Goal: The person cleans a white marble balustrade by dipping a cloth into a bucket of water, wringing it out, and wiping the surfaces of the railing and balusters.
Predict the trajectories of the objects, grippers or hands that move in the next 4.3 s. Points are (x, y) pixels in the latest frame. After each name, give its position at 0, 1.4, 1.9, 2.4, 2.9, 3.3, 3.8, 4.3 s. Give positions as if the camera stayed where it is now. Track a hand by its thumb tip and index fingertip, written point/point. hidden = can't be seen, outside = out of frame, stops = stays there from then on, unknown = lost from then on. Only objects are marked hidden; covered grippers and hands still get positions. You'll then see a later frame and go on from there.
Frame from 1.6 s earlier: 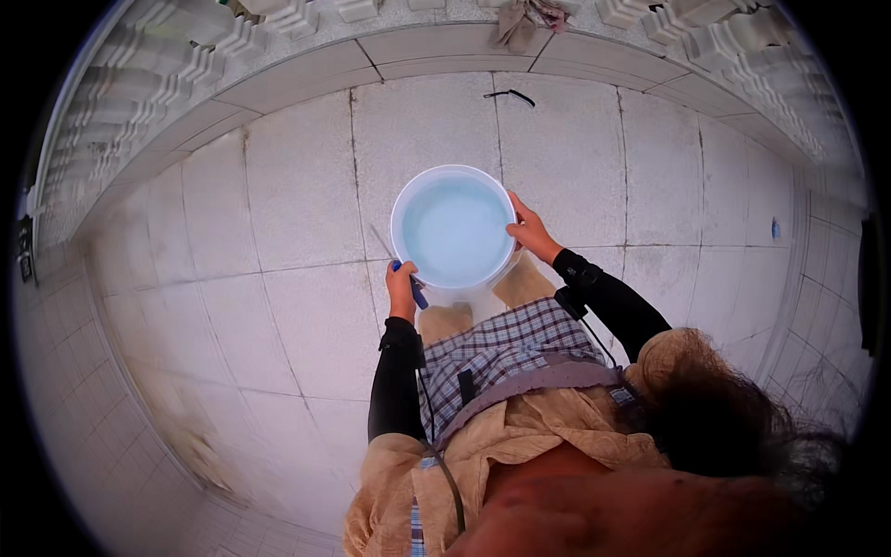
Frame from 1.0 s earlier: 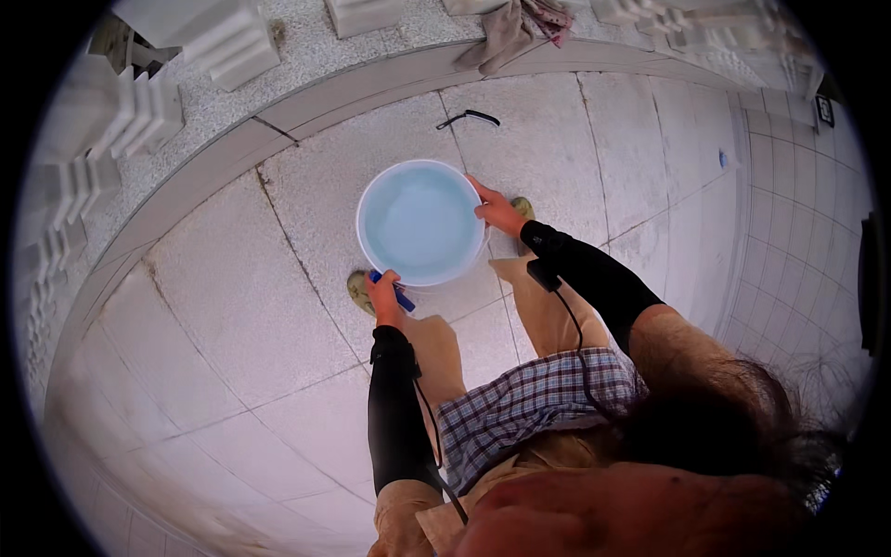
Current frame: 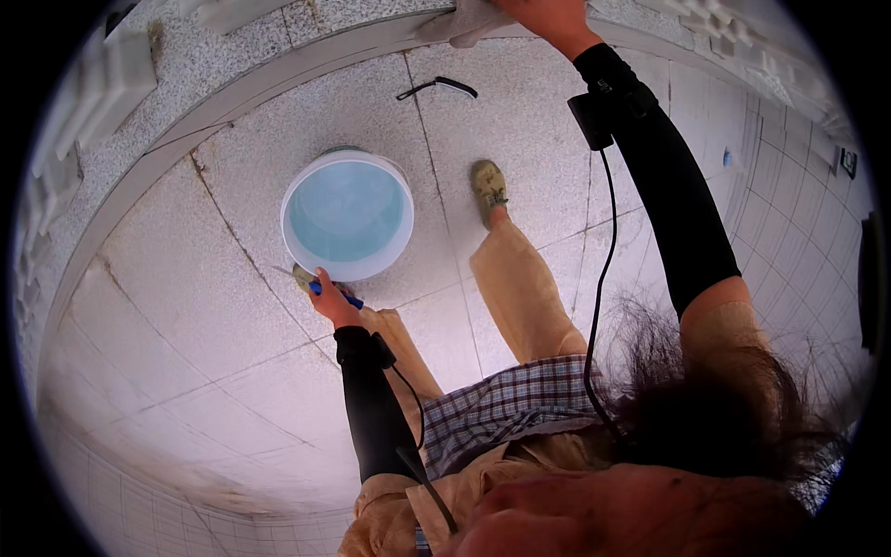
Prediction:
blue-handled scraper: (316, 287) (306, 250) (286, 235) stops
gray-pink cloth: (471, 19) (355, 204) (360, 243) (371, 236) (341, 217) (355, 251) (375, 231) (347, 208)
left hand: (320, 260)/(325, 265) (320, 254)/(308, 250) (350, 269)/(341, 258) (361, 244)/(372, 230) (335, 245)/(330, 238) (328, 241)/(328, 231) (360, 230)/(360, 221) (338, 233)/(324, 231)
right hand: outside (367, 221)/(349, 192) (384, 256)/(385, 242) (354, 247)/(368, 247) (357, 203)/(349, 179) (373, 294)/(369, 276) (357, 205)/(371, 198) (359, 217)/(361, 199)

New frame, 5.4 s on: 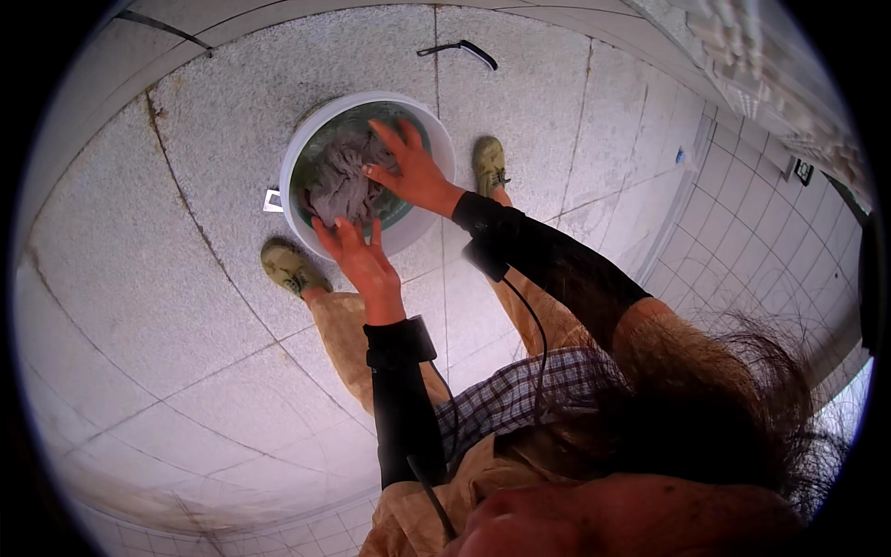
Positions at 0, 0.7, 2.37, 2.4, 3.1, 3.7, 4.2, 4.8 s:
gray-pink cloth: (345, 181) (390, 236) outside outside outside outside outside outside
left hand: (339, 216)/(317, 213) (347, 209)/(346, 192) (362, 193)/(342, 182) (368, 189)/(348, 178) (369, 191)/(347, 181) (391, 184)/(371, 170) (393, 187)/(375, 174) (400, 184)/(383, 172)
right hand: (364, 171)/(375, 121) (404, 261)/(390, 217) unknown

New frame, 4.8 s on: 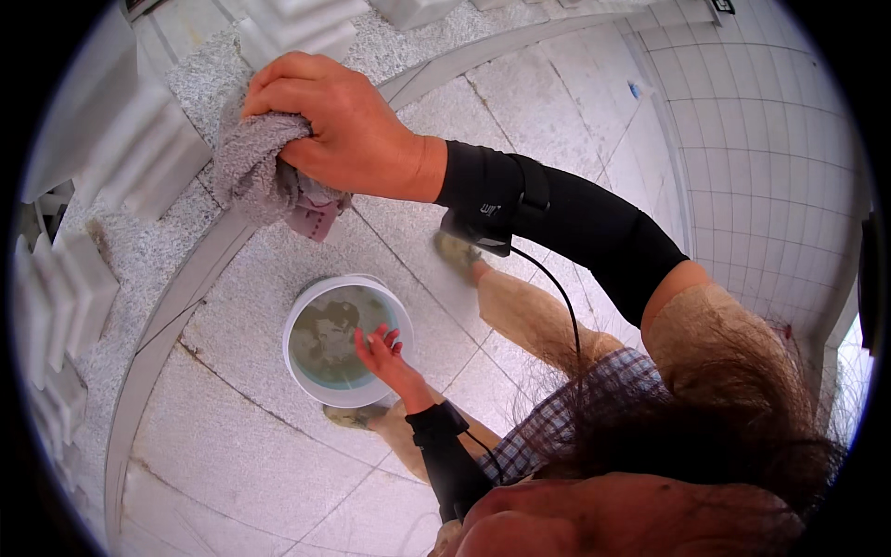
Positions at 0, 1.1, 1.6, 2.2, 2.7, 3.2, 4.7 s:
gray-pink cloth: (271, 170) (281, 232) (146, 249) (174, 194) (196, 292) (121, 230) (146, 277)
left hand: (369, 333)/(360, 325) (366, 332)/(357, 323) (347, 362)/(340, 348) (344, 375)/(338, 359) (337, 364)/(331, 349) (333, 359)/(330, 341) (347, 361)/(340, 346)
right hand: (290, 134)/(254, 116) (307, 223)/(266, 188) (119, 219)/(98, 211) (115, 189)/(101, 173) (213, 289)/(186, 278) (86, 179)/(67, 171) (142, 232)/(112, 232)

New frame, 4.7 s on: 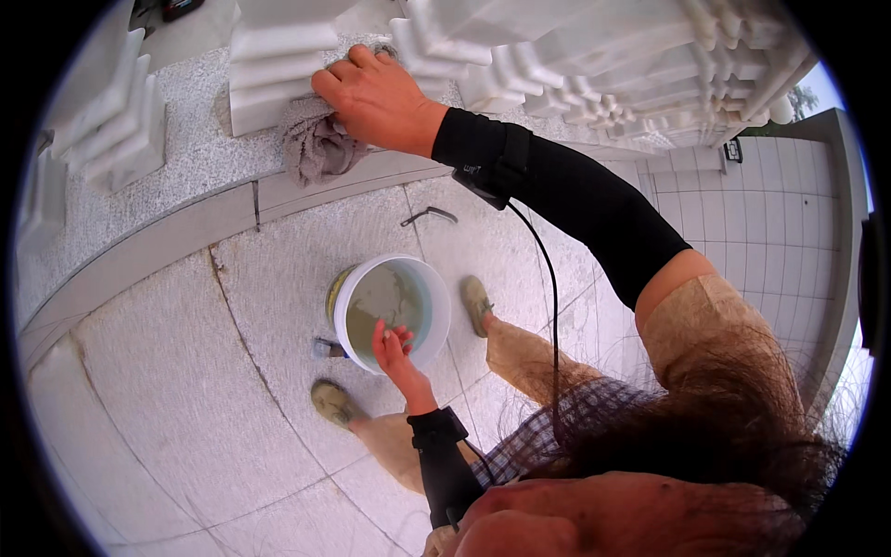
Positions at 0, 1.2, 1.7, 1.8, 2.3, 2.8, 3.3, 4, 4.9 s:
gray-pink cloth: (322, 139) (401, 256) (409, 348) (413, 352) (415, 340) (411, 338) (404, 335) stops
narrow black brush: (430, 212) (430, 212) (430, 212) (430, 212) (428, 229) (422, 245) (370, 205) (301, 92) (317, 57)
left hand: (387, 330)/(382, 319) (394, 327)/(387, 315) (383, 348)/(383, 335) (388, 349)/(388, 337) (395, 345)/(387, 339) (395, 342)/(387, 335) (383, 343)/(380, 333) stops
right hand: (350, 109)/(336, 86) (416, 240)/(411, 219) (415, 238)/(408, 234) (409, 221)/(404, 212) (414, 245)/(414, 244) (445, 263)/(436, 252) (412, 244)/(387, 204) (320, 115)/(311, 104) (333, 108)/(330, 107)

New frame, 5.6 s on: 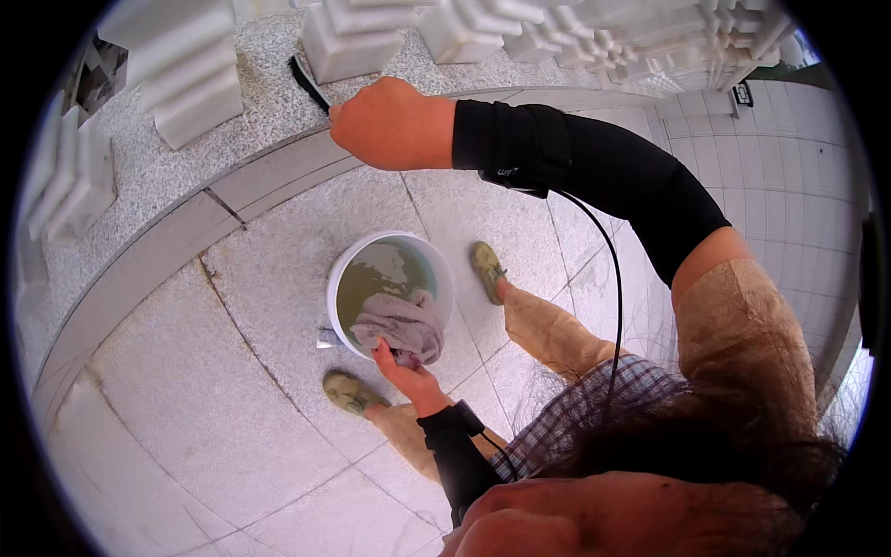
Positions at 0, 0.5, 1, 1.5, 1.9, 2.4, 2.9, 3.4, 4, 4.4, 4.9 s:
narrow black brush: (316, 95) (306, 100) (291, 49) (299, 36) (304, 166) (164, 195) (156, 175) (157, 173) (145, 140) (152, 156) (152, 161)
right hand: (350, 132)/(352, 128) (348, 122)/(351, 120) (334, 86)/(335, 84) (338, 78)/(336, 75) (400, 187)/(347, 162) (246, 195)/(245, 193) (214, 178)/(216, 170) (216, 168)/(219, 161) (201, 147)/(202, 141) (208, 155)/(207, 152) (198, 153)/(203, 142)

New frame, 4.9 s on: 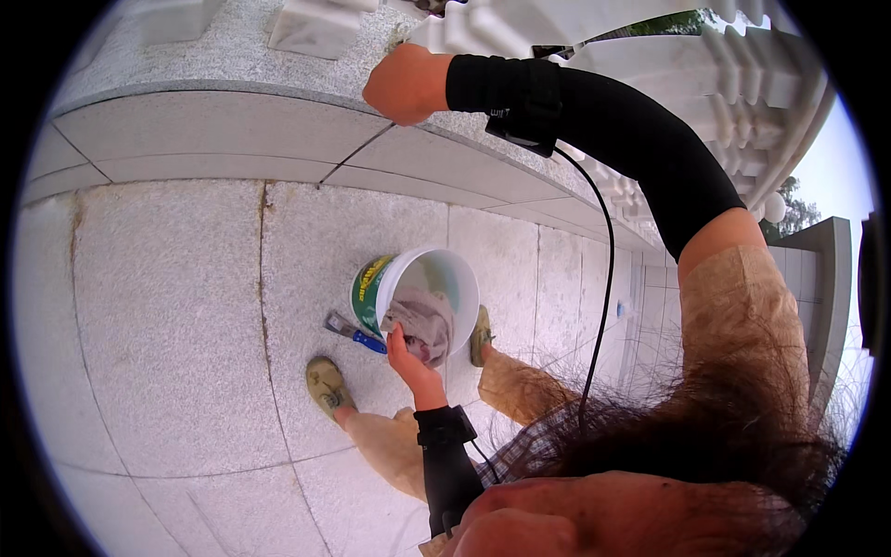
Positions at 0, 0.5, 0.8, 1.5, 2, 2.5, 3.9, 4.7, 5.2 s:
gray-pink cloth: (419, 329) (417, 328) (417, 326) (420, 326) (414, 327) (415, 326) (407, 307) (430, 341) (443, 301)
narrow black brush: (386, 67) (378, 69) (413, 88) (349, 25) (343, 33) (341, 87) hidden hidden hidden
left hand: (394, 327)/(399, 318) (404, 335)/(398, 322) (403, 331)/(402, 322) (408, 331)/(400, 320) (415, 342)/(393, 325) (412, 339)/(396, 324) (424, 320)/(400, 318) (416, 332)/(416, 323) (415, 311)/(400, 300)
right hand: (401, 94)/(405, 91) (436, 112)/(406, 86) (462, 125)/(434, 93) (345, 52)/(343, 57) (351, 59)/(345, 58) (364, 109)/(345, 95) (414, 305)/(407, 297) (432, 331)/(429, 319) (462, 283)/(442, 287)

